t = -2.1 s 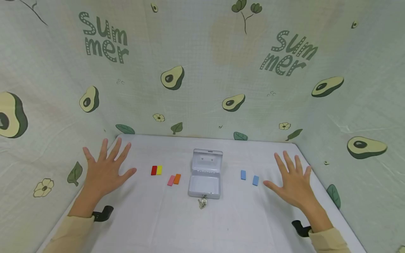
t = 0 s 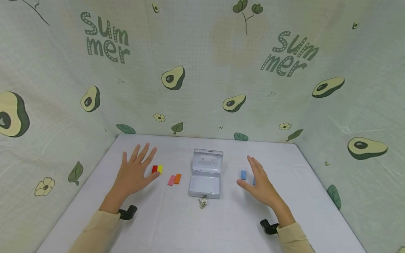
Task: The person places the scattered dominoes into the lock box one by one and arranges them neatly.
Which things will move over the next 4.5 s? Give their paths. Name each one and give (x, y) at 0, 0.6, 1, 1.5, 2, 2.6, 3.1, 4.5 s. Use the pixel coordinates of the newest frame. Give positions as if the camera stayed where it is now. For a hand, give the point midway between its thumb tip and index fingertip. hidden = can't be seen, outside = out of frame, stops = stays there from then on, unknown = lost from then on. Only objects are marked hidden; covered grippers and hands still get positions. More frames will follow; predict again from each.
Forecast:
left hand: (156, 163) (160, 165) (163, 165) (167, 166) (171, 168) (175, 170) (178, 174) (180, 180)
right hand: (245, 170) (240, 172) (236, 172) (233, 175) (230, 177) (227, 179) (224, 182) (222, 185)

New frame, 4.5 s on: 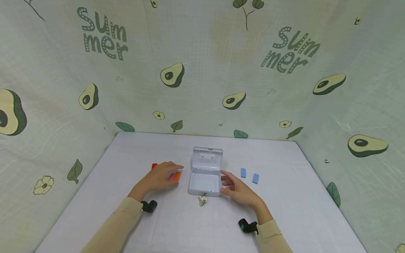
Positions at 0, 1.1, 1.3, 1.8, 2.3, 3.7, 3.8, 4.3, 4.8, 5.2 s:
orange domino: (177, 176) (177, 176) (178, 176) (178, 176) (177, 176) (185, 173) (187, 173) (198, 174) (204, 176) (208, 177)
left hand: (180, 178) (178, 179) (178, 179) (179, 179) (179, 179) (186, 176) (188, 176) (199, 178) (206, 180) (211, 181)

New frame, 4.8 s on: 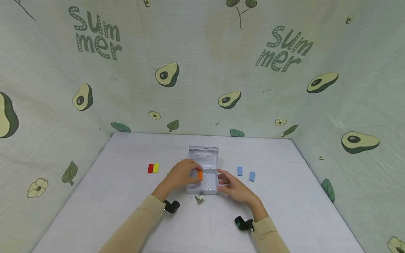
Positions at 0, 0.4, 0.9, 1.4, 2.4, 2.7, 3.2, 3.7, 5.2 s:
orange domino: (200, 176) (205, 177) (207, 179) (210, 180) (213, 180) stops
left hand: (202, 179) (207, 180) (210, 181) (213, 183) (215, 184) (216, 184) (216, 184) (216, 184) (214, 180)

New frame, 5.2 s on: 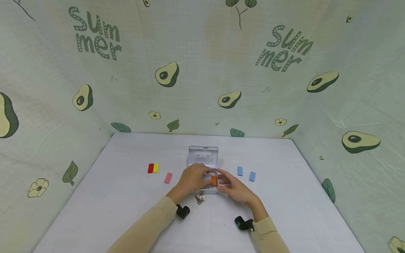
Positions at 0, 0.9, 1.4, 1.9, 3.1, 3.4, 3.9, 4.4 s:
left hand: (214, 179) (187, 168) (178, 173) (172, 178) (168, 182) stops

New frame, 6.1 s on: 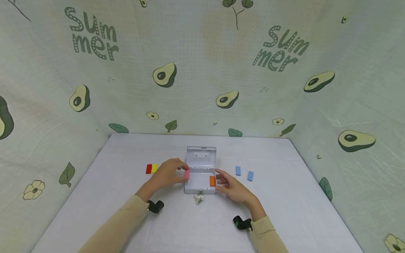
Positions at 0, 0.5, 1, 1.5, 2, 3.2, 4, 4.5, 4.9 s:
pink domino: (187, 174) (195, 175) (201, 176) (205, 179) (207, 180) stops
left hand: (189, 178) (197, 179) (204, 180) (208, 182) (210, 182) stops

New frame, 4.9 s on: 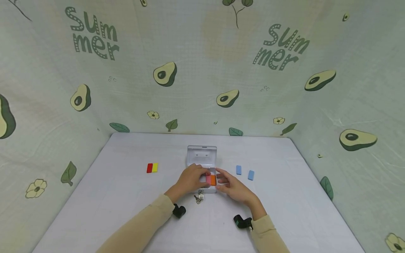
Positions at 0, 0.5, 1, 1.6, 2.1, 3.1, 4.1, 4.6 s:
left hand: (211, 183) (211, 182) (210, 182) (206, 177) (192, 170) (165, 168) (156, 169) (155, 169)

